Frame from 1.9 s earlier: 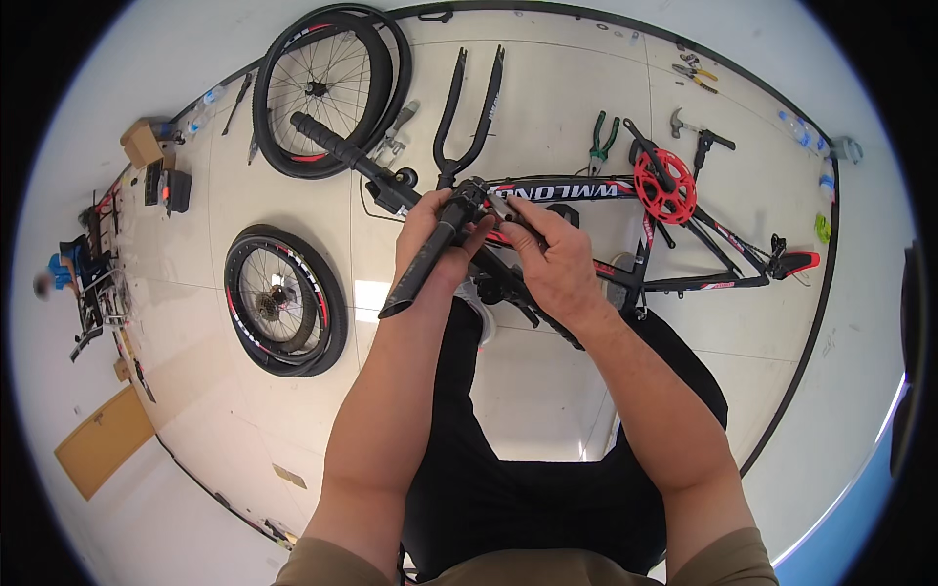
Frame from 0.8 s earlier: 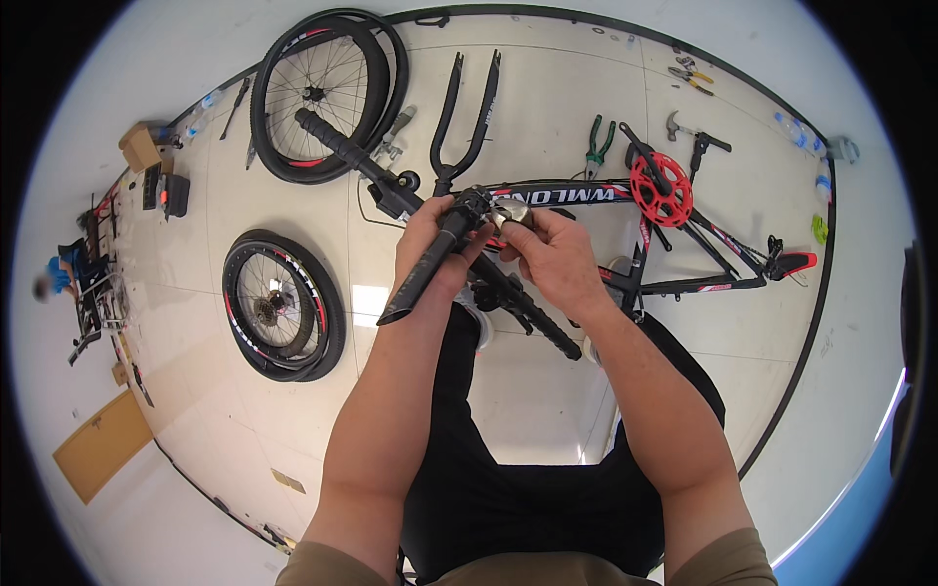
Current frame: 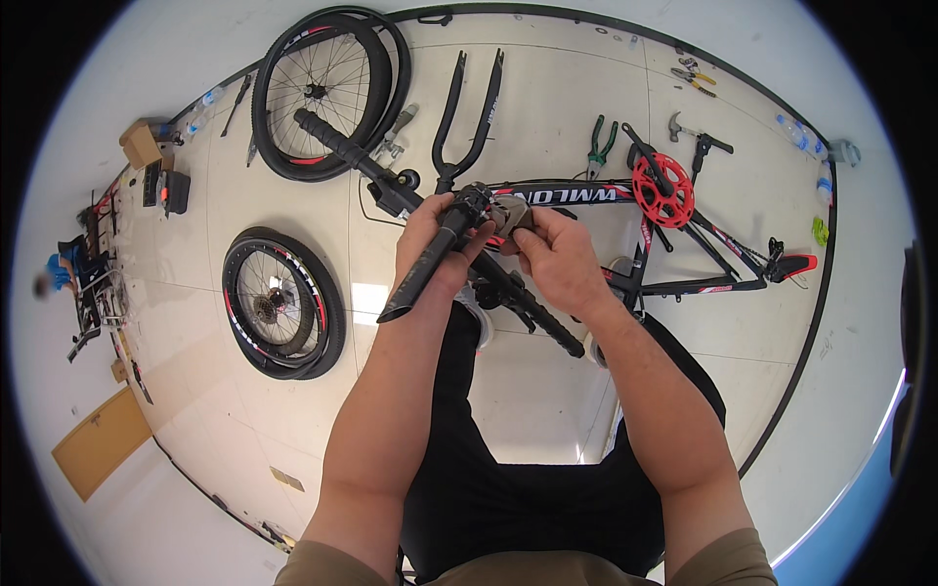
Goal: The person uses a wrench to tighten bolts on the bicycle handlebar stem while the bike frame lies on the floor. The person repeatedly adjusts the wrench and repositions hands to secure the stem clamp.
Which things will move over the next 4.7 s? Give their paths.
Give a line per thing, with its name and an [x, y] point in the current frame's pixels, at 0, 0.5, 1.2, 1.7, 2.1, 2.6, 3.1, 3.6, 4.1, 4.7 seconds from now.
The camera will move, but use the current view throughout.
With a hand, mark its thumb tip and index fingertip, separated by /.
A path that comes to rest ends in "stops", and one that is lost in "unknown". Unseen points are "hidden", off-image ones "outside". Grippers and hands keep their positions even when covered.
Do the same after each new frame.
right hand: [518, 234]/[511, 235] [519, 235]/[519, 228] [524, 233]/[524, 220] [515, 234]/[521, 221] [518, 234]/[527, 228] [519, 235]/[530, 230] [519, 235]/[530, 232] [520, 234]/[525, 226] [515, 231]/[520, 218] [522, 225]/[527, 216]

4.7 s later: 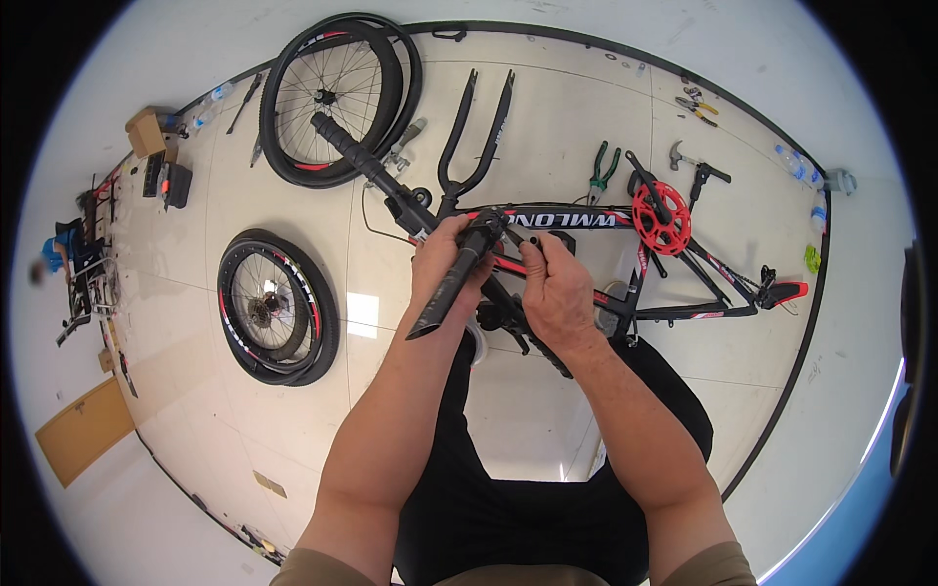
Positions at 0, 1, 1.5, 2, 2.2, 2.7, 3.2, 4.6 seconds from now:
right hand: [526, 247]/[531, 239] [528, 233]/[517, 250] [523, 238]/[511, 248] [516, 252]/[519, 224] [516, 249]/[521, 224] [525, 257]/[531, 244] [524, 257]/[530, 249] [516, 251]/[525, 230]

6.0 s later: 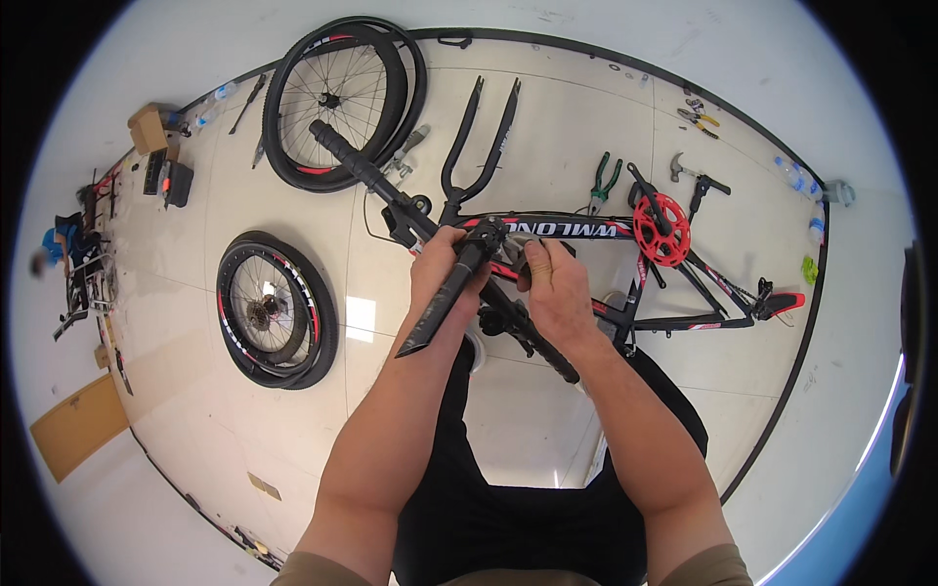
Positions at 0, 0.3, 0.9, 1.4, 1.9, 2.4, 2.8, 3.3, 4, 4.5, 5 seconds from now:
adjustable metal wrench: [520, 259] [525, 258] [520, 270] [525, 310] [524, 266] [521, 262] [531, 255] [533, 257] stops
right hand: [530, 241]/[527, 258] [536, 238]/[524, 254] [529, 245]/[513, 268] [523, 252]/[505, 277] [519, 261]/[514, 268] [522, 259]/[511, 246] [525, 259]/[523, 239] [529, 266]/[527, 234] [533, 269]/[537, 260] [530, 265]/[536, 261] [518, 264]/[529, 241]

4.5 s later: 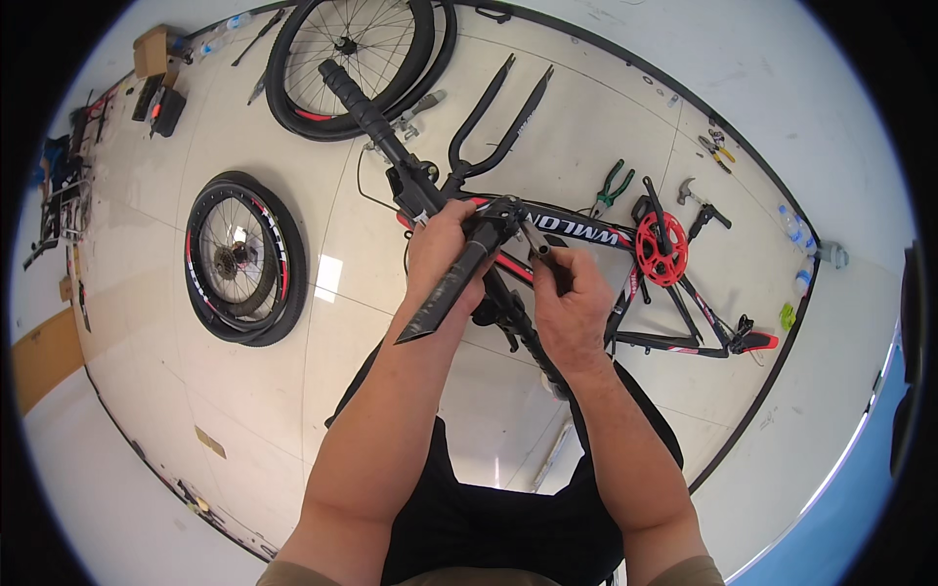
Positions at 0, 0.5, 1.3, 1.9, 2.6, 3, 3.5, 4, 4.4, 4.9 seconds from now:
right hand: [539, 261]/[546, 257] [529, 258]/[544, 236] [524, 260]/[533, 237] [542, 258]/[551, 237] [526, 265]/[532, 237] stops

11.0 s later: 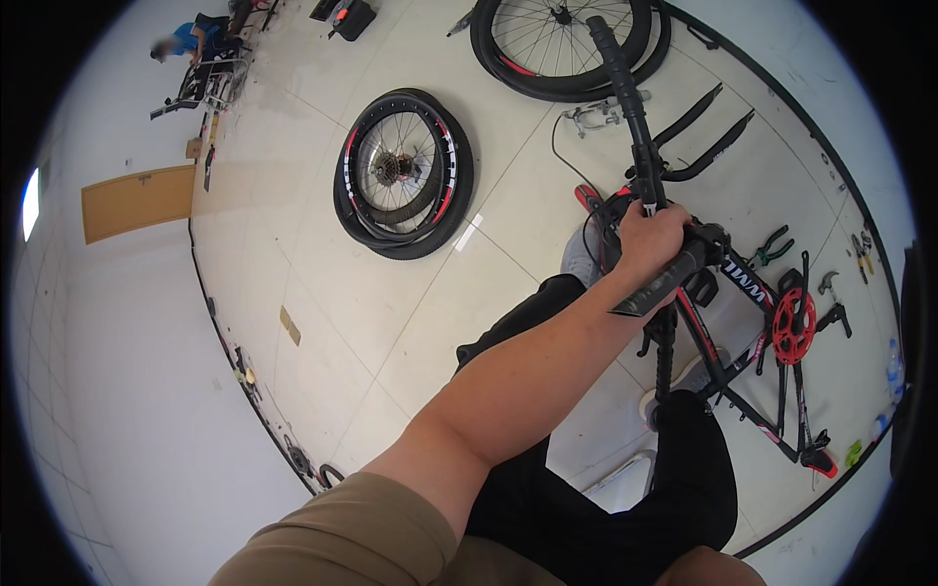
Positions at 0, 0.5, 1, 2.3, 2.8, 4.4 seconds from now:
black bicycle handlebar with stem: [680, 261] [678, 264] [647, 254] [647, 238] [656, 244] [659, 248]
left hand: [683, 212]/[665, 207] [683, 212]/[668, 212] [666, 203]/[661, 208] stops

